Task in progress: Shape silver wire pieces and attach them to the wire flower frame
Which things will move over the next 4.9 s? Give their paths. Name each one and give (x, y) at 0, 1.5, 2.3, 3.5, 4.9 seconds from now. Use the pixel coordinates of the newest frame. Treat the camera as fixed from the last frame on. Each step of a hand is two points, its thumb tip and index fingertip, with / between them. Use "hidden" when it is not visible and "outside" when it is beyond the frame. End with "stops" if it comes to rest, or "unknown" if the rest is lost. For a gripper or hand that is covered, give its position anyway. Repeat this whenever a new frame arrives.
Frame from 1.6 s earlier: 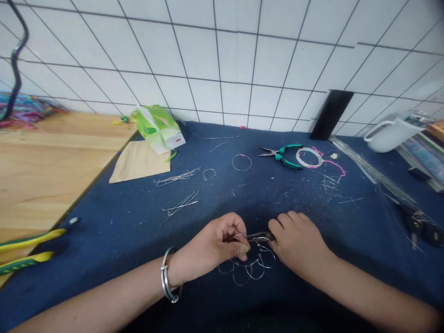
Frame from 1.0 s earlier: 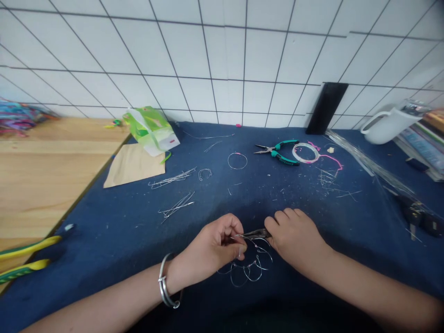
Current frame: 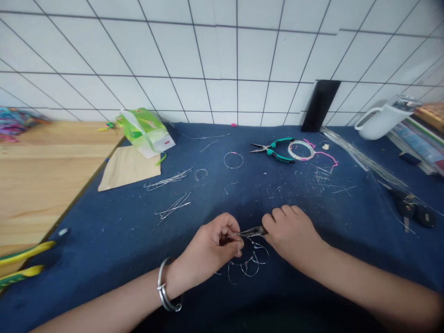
silver wire flower frame: (243, 256) (247, 257) (247, 257) (238, 240) (248, 248)
yellow-handled pliers: (262, 230) (262, 230) (262, 229) (268, 221) (278, 218)
left hand: (241, 244)/(239, 236) (244, 243)/(242, 234) (244, 243)/(242, 236) (240, 227)/(237, 227) (250, 242)/(248, 225)
right hand: (268, 227)/(272, 229) (267, 229)/(271, 228) (272, 223)/(272, 228) (266, 227)/(268, 210) (263, 237)/(265, 249)

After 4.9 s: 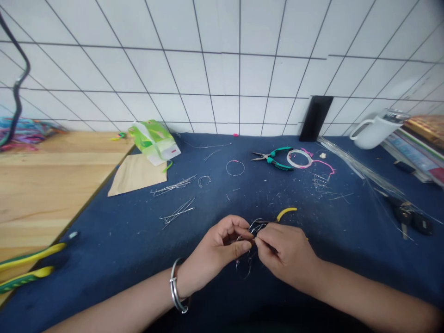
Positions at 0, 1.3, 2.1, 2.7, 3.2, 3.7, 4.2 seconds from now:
silver wire flower frame: (248, 250) (252, 249) (252, 247) (249, 242) stops
left hand: (251, 243)/(249, 228) (250, 243)/(250, 239) (250, 245)/(248, 236) (241, 239)/(242, 238) (241, 240)/(242, 239) (242, 240)/(242, 236) (243, 243)/(242, 234)
right hand: (263, 240)/(265, 252) (264, 241)/(260, 253) (261, 232)/(264, 243) (256, 239)/(252, 247) (259, 235)/(255, 244) (261, 240)/(258, 249) (260, 238)/(255, 248)

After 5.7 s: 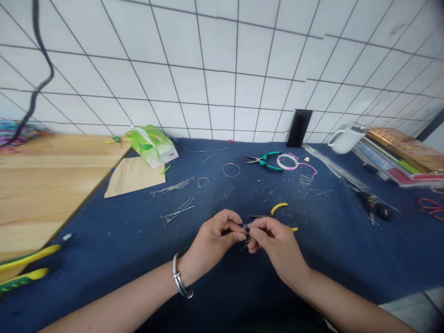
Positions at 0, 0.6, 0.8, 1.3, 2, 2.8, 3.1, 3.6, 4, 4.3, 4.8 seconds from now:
silver wire flower frame: (248, 233) (248, 233) (247, 231) (238, 219) (231, 211) (236, 220) (236, 220) (236, 224) (234, 224) stops
yellow-handled pliers: (272, 216) (272, 216) (272, 216) (272, 215) (272, 208) (256, 220) stops
left hand: (246, 235)/(244, 226) (242, 229)/(244, 226) (240, 227)/(241, 222) (233, 214)/(233, 210) (226, 204)/(227, 201) (226, 213)/(232, 208) (229, 210)/(233, 209) (234, 214)/(234, 212) (232, 217)/(233, 211) stops
right hand: (253, 229)/(251, 229) (255, 235)/(248, 232) (262, 244)/(254, 245) (279, 223)/(273, 203) (270, 215)/(266, 208) (254, 227)/(259, 220) (255, 229)/(261, 228) (255, 228)/(259, 234) (255, 223)/(260, 235) (255, 224)/(261, 236) (255, 226)/(265, 236)

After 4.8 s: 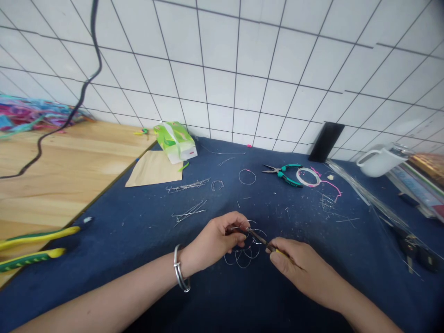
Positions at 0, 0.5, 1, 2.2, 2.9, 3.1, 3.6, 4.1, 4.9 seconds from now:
silver wire flower frame: (243, 245) (243, 249) (242, 250) (246, 250) (243, 246) (245, 244) (246, 249) (246, 250) (248, 253)
yellow-handled pliers: (270, 247) (272, 249) (271, 248) (274, 255) (274, 252) (274, 251) (275, 253) stops
left hand: (245, 236)/(249, 230) (247, 243)/(251, 236) (246, 240)/(252, 238) (246, 240)/(252, 237) (245, 236)/(247, 228) (245, 235)/(247, 226) (242, 238)/(250, 234) (240, 237)/(251, 233) (241, 238)/(251, 238)
right hand: (271, 253)/(280, 266) (272, 256)/(279, 267) (272, 250)/(281, 266) (278, 260)/(279, 268) (275, 258)/(275, 260) (276, 256)/(276, 258) (277, 255)/(275, 260) (275, 257)/(275, 261) (277, 260)/(276, 260)

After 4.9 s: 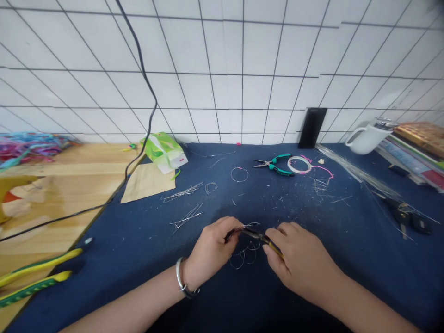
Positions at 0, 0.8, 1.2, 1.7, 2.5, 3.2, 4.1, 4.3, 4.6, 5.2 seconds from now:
silver wire flower frame: (243, 245) (244, 247) (244, 249) (244, 249) (245, 239) (245, 240) (244, 244) (244, 245) (245, 246) (239, 231)
yellow-handled pliers: (268, 240) (269, 242) (268, 242) (270, 243) (272, 240) (271, 240) (268, 241) (268, 242) (269, 242) (284, 227)
left hand: (236, 232)/(245, 231) (239, 233)/(247, 232) (239, 235)/(247, 235) (245, 236)/(245, 232) (244, 228)/(246, 225) (245, 234)/(248, 227) (246, 237)/(246, 232) (246, 238)/(247, 233) (247, 239)/(247, 233) (240, 226)/(240, 220)
right hand: (271, 246)/(271, 247) (272, 245)/(270, 242) (272, 245)/(273, 245) (273, 246)/(273, 247) (276, 246)/(273, 247) (274, 245)/(272, 247) (274, 245)/(269, 247) (274, 244)/(270, 248) (275, 246)/(274, 253) (287, 232)/(281, 231)

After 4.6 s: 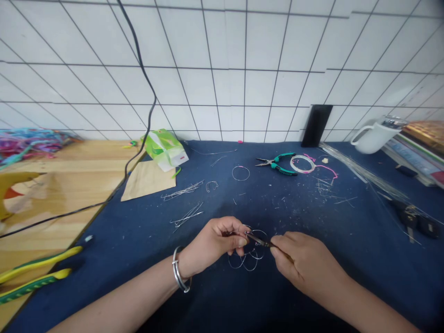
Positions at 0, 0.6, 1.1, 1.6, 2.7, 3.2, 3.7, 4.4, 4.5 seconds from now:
silver wire flower frame: (246, 248) (240, 232) (242, 235) (247, 225) (247, 235) (245, 232) (245, 229) (249, 230) (249, 232)
yellow-handled pliers: (271, 245) (287, 230) (289, 218) stops
left hand: (248, 241)/(248, 235) (240, 227)/(241, 221) (244, 230)/(238, 215) (237, 216)/(235, 214) (241, 224)/(245, 219) (238, 219)/(238, 218) (238, 217)/(238, 216) (242, 222)/(240, 218) (243, 223)/(240, 215)
right hand: (277, 249)/(275, 256) (290, 235)/(283, 233) (251, 230)/(247, 225) (253, 211)/(253, 217) (251, 220)/(252, 225) (252, 218)/(250, 221) (254, 215)/(251, 216) (253, 216)/(249, 220) (252, 217)/(249, 222)

